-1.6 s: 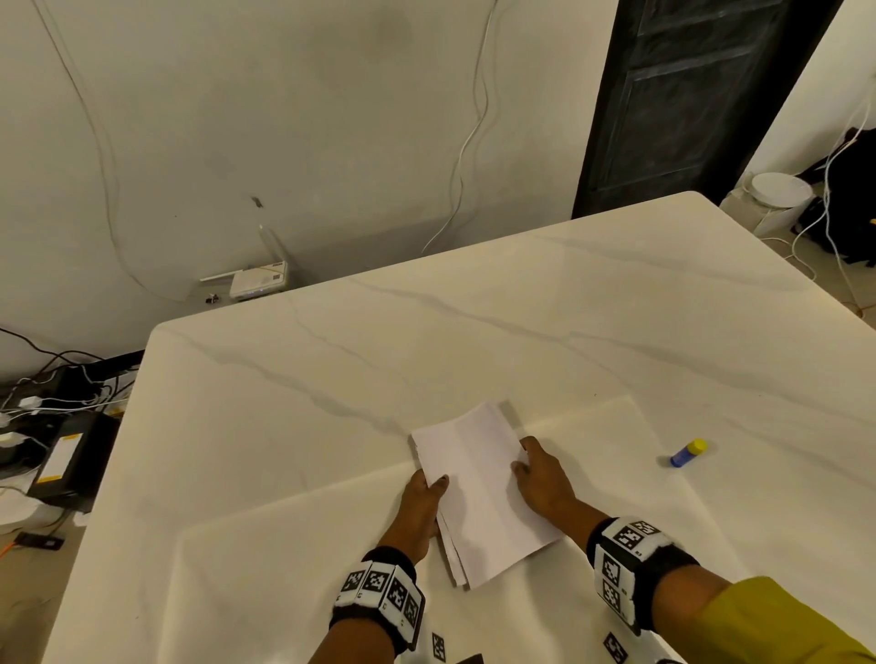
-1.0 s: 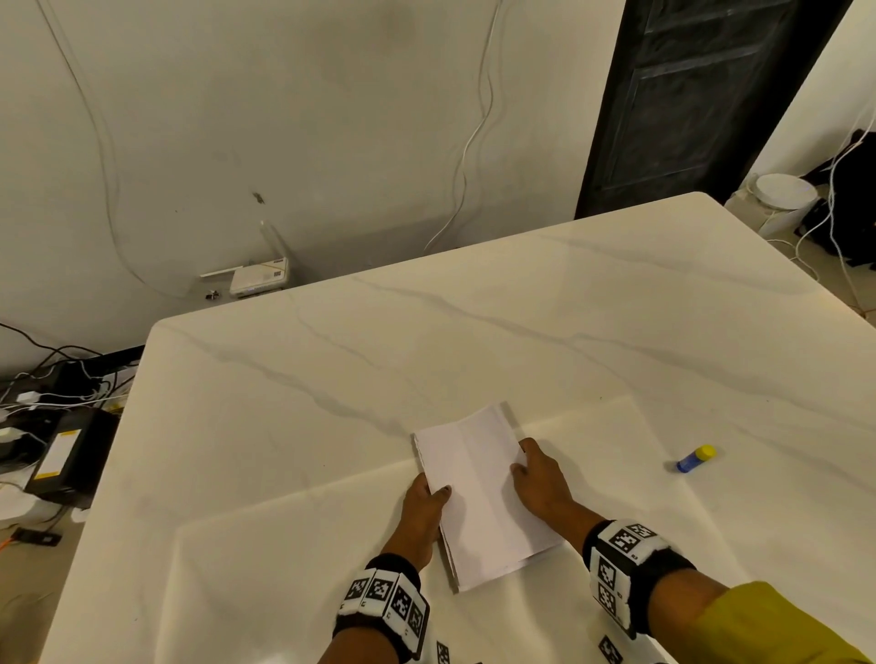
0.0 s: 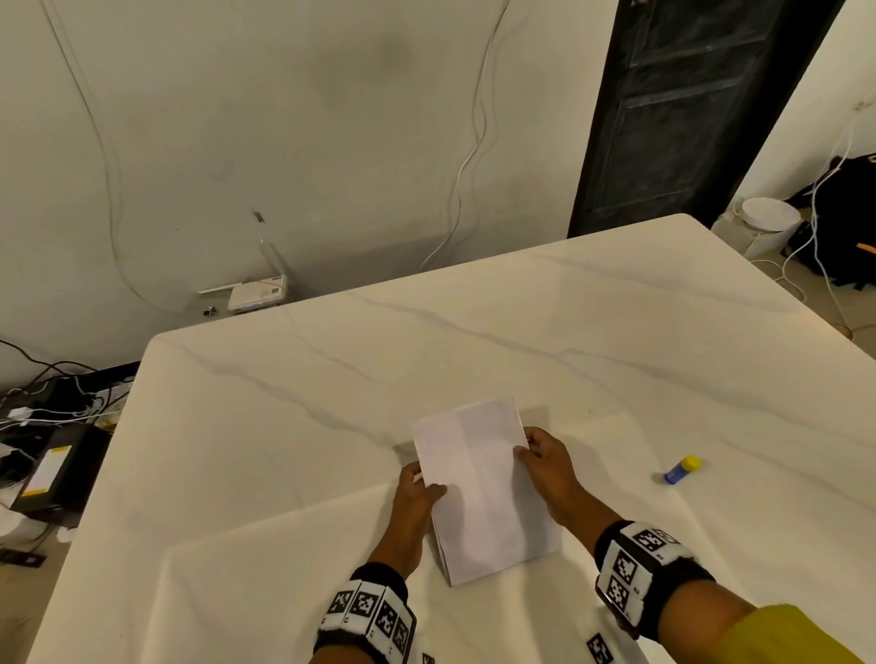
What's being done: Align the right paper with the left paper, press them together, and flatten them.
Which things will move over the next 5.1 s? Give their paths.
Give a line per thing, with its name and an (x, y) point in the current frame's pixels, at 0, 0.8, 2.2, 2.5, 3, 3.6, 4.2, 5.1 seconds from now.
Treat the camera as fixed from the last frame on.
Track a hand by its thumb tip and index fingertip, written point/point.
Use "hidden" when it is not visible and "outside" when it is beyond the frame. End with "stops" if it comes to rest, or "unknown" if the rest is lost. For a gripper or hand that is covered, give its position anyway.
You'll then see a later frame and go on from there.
stack of white paper sheets: (485, 490) (480, 515) (481, 523) (483, 525) (473, 503) (475, 493) (479, 497) (497, 512)
left hand: (442, 489)/(429, 462) (447, 420)/(451, 423) (443, 447)/(438, 454) (436, 454)/(431, 459) (417, 452)/(420, 446) (404, 455)/(409, 446) (406, 474)/(390, 452) (501, 569)/(465, 481)
right hand: (519, 448)/(511, 438) (496, 452)/(481, 453) (480, 466)/(492, 476) (491, 471)/(491, 470) (512, 465)/(512, 462) (523, 436)/(518, 436) (524, 466)/(508, 456) (499, 487)/(501, 466)

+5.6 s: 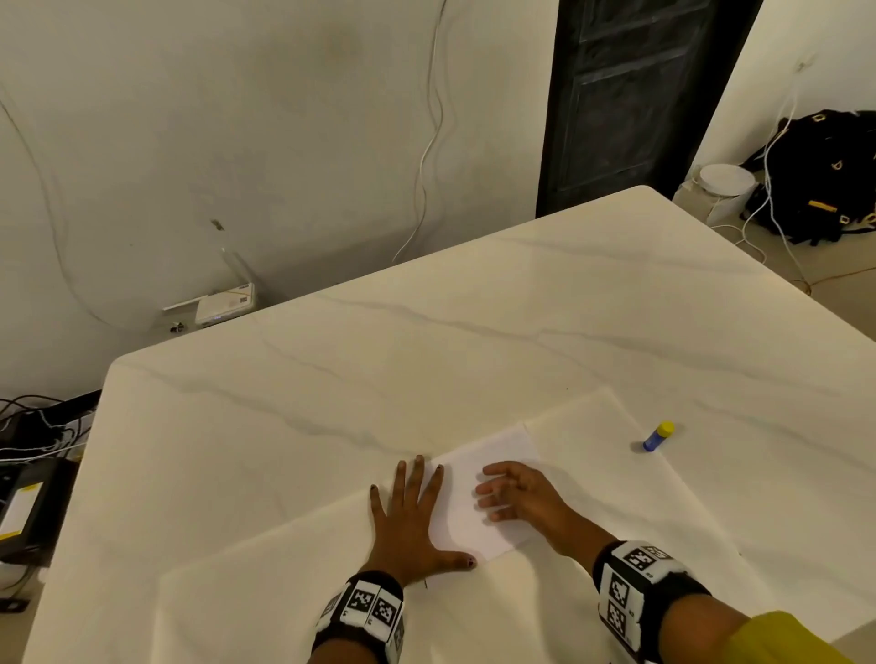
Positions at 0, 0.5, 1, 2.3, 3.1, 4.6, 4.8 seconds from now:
stack of white paper sheets: (474, 500) (474, 500) (474, 500) (477, 498) (488, 462) (439, 437) (445, 444)
left hand: (478, 561)/(438, 463) (450, 498)/(419, 454) (434, 483)/(417, 462) (459, 439)/(453, 457) (436, 420)/(431, 446) (361, 412)/(370, 417) (368, 438)/(374, 439)
right hand: (494, 490)/(484, 477) (563, 460)/(553, 462) (536, 476)/(536, 456) (498, 436)/(487, 405) (515, 372)/(508, 370) (498, 410)/(500, 401) (509, 402)/(511, 393)

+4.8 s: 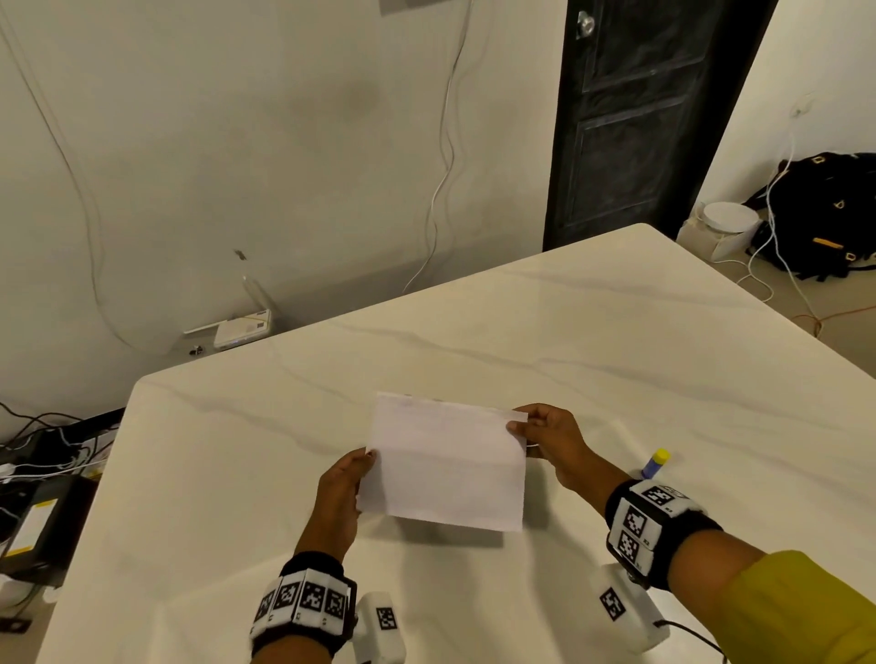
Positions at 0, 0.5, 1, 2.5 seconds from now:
stack of white paper sheets: (445, 461) (448, 475) (468, 488) (474, 506)
left hand: (374, 457)/(380, 458) (382, 482)/(386, 481) (409, 522)/(401, 514) (408, 565)/(403, 570)
right hand: (508, 425)/(510, 416) (514, 485)/(509, 471) (529, 501)/(527, 493) (547, 501)/(549, 488)

